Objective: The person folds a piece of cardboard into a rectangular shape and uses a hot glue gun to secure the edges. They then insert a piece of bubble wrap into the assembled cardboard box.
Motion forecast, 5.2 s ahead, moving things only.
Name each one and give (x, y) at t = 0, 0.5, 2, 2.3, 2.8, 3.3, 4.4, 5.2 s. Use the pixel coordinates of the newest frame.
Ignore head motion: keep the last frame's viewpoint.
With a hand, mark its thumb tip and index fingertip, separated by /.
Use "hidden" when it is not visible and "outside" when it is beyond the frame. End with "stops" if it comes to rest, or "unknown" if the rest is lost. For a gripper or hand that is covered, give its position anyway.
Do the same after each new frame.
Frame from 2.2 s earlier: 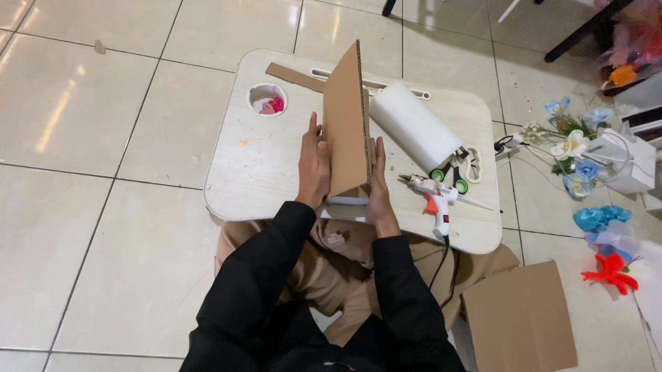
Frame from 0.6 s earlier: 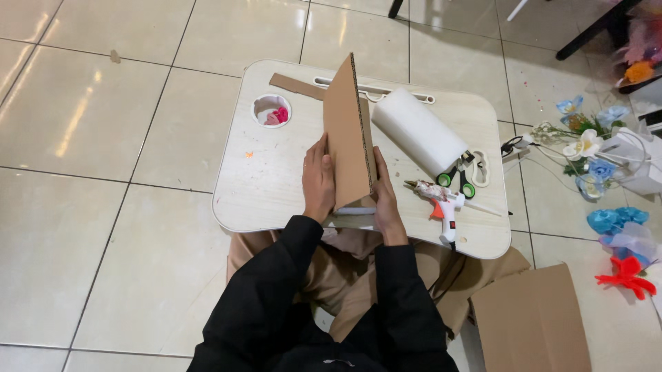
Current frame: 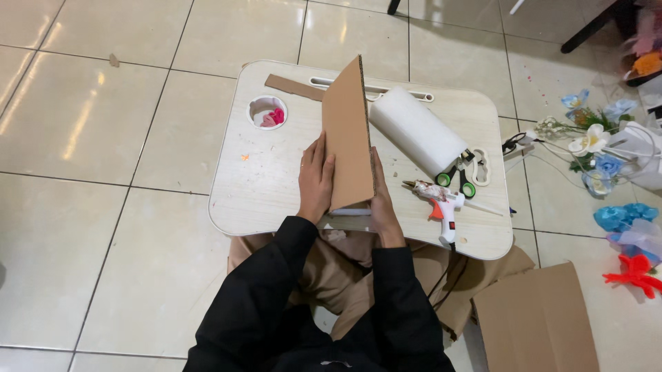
folded brown cardboard box: (349, 143) (349, 141) (352, 137) (350, 139) (346, 139) (347, 140) (358, 152) (358, 151)
left hand: (332, 159)/(324, 137) (332, 154)/(323, 129) (317, 162)/(310, 125) (321, 164)/(312, 125) (310, 162)/(318, 130) (321, 160)/(327, 130) (346, 165)/(333, 133) (346, 167)/(335, 131)
right hand: (368, 176)/(377, 153) (374, 178)/(374, 156) (370, 178)/(379, 149) (369, 177)/(379, 150) (361, 196)/(376, 152) (359, 177)/(374, 151) (376, 192)/(395, 157) (367, 172)/(386, 149)

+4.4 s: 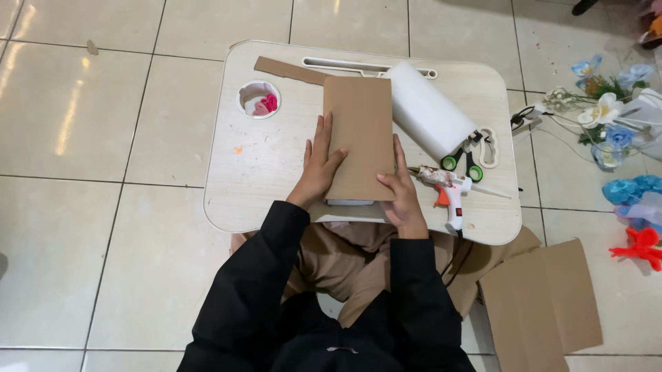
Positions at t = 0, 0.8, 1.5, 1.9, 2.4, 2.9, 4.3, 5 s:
folded brown cardboard box: (359, 138) (358, 138) (356, 140) (360, 138) (318, 165) (320, 177) stops
left hand: (346, 154)/(330, 120) (346, 156)/(333, 117) (345, 157)/(329, 120) (347, 155)/(338, 119) (323, 170)/(315, 135) (319, 162)/(327, 145) (349, 146)/(341, 146) (343, 131)/(326, 137)
right hand: (379, 181)/(398, 141) (369, 161)/(388, 134) (370, 112)/(390, 92) (365, 145)/(390, 143) (329, 167)/(340, 139) (356, 140)/(363, 161) (357, 133)/(362, 159) (362, 130)/(367, 158)

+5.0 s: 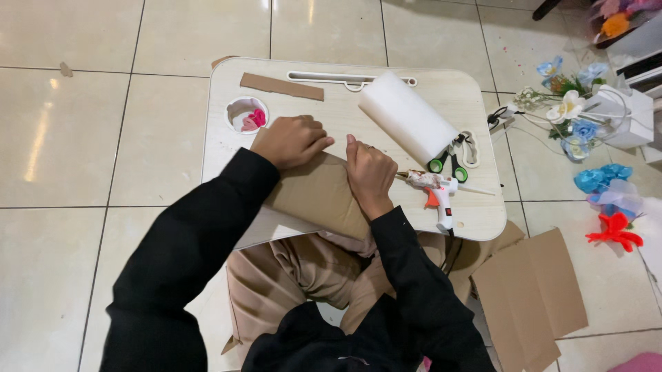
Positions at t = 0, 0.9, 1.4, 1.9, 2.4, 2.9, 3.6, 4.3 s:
left hand: (333, 144)/(316, 151) (315, 141)/(302, 147) (313, 136)/(298, 146) (319, 140)/(302, 147) (321, 140)/(302, 146) (327, 167)/(309, 161) (326, 173)/(328, 171) (324, 177)/(327, 172)
right hand: (352, 143)/(357, 169) (316, 153)/(327, 168) (352, 157)/(369, 180) (349, 155)/(364, 173) (345, 184)/(343, 172) (351, 186)/(345, 179) (343, 184)/(341, 177) (370, 192)/(371, 187)

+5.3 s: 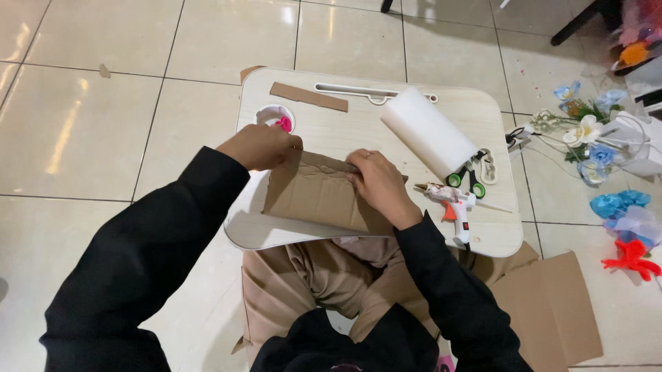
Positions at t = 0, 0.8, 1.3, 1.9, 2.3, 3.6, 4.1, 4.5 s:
folded brown cardboard box: (329, 192) (325, 195) (342, 195) (336, 185) (333, 188) (354, 166) stops
left hand: (282, 165)/(298, 153) (296, 151)/(299, 152) (319, 195)/(325, 155) (370, 260)/(358, 196) (369, 270)/(350, 200) (298, 198)/(302, 165) (318, 178)/(323, 151) (312, 175)/(324, 153)
right hand: (351, 182)/(349, 171) (355, 185)/(352, 183) (358, 188)/(357, 176) (349, 207)/(368, 194) (391, 186)/(372, 187) (356, 231)/(375, 192) (348, 238)/(378, 191) (351, 245)/(376, 196)

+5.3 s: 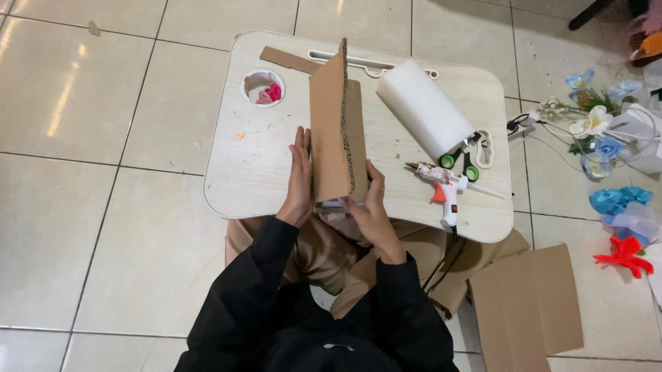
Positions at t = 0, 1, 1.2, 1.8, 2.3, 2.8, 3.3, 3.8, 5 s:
folded brown cardboard box: (338, 132) (321, 142) (321, 143) (327, 148) stops
white hot glue gun with orange trigger: (444, 180) (436, 181) (434, 187) (386, 248) (374, 246) (371, 250) (383, 258) (406, 231) (405, 230)
left hand: (291, 151)/(302, 132) (307, 202)/(296, 175) (307, 202)/(297, 174) (317, 215)/(313, 187) (325, 221)/(321, 193) (333, 222)/(334, 201) (332, 222)/(335, 206) (329, 225)/(338, 224) (322, 224)/(320, 194)
right hand: (342, 202)/(368, 167) (429, 214)/(449, 217) (435, 215)/(452, 210) (373, 263)/(387, 272) (370, 262)/(383, 243) (373, 265)/(385, 245) (377, 262)/(393, 252) (405, 252)/(418, 226) (407, 253)/(413, 230)

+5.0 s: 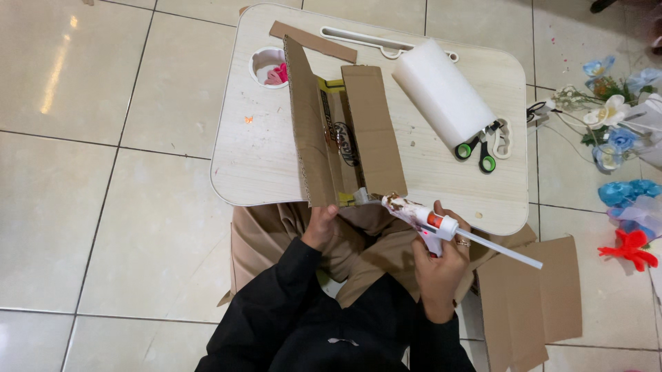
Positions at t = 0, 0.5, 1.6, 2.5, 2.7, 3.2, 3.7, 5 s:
folded brown cardboard box: (344, 132) (343, 131) (342, 132) (340, 132) (341, 133) (340, 132) (340, 132) (331, 121)
white hot glue gun with orange trigger: (424, 219) (432, 215) (443, 210) (453, 204) (455, 203) (448, 204) (470, 187) (462, 175)
left hand: (334, 210)/(331, 179) (334, 210)/(330, 177) (331, 214)/(336, 190) (327, 208)/(328, 178) (325, 208)/(328, 180) (324, 207)/(327, 179) (324, 207)/(328, 178) (282, 157)/(297, 146)
right hand: (425, 242)/(433, 219) (430, 240)/(439, 225) (432, 241)/(440, 233) (443, 237)/(450, 234) (449, 236)/(455, 233) (445, 232)/(451, 230) (454, 216)/(467, 204) (391, 165)/(384, 153)

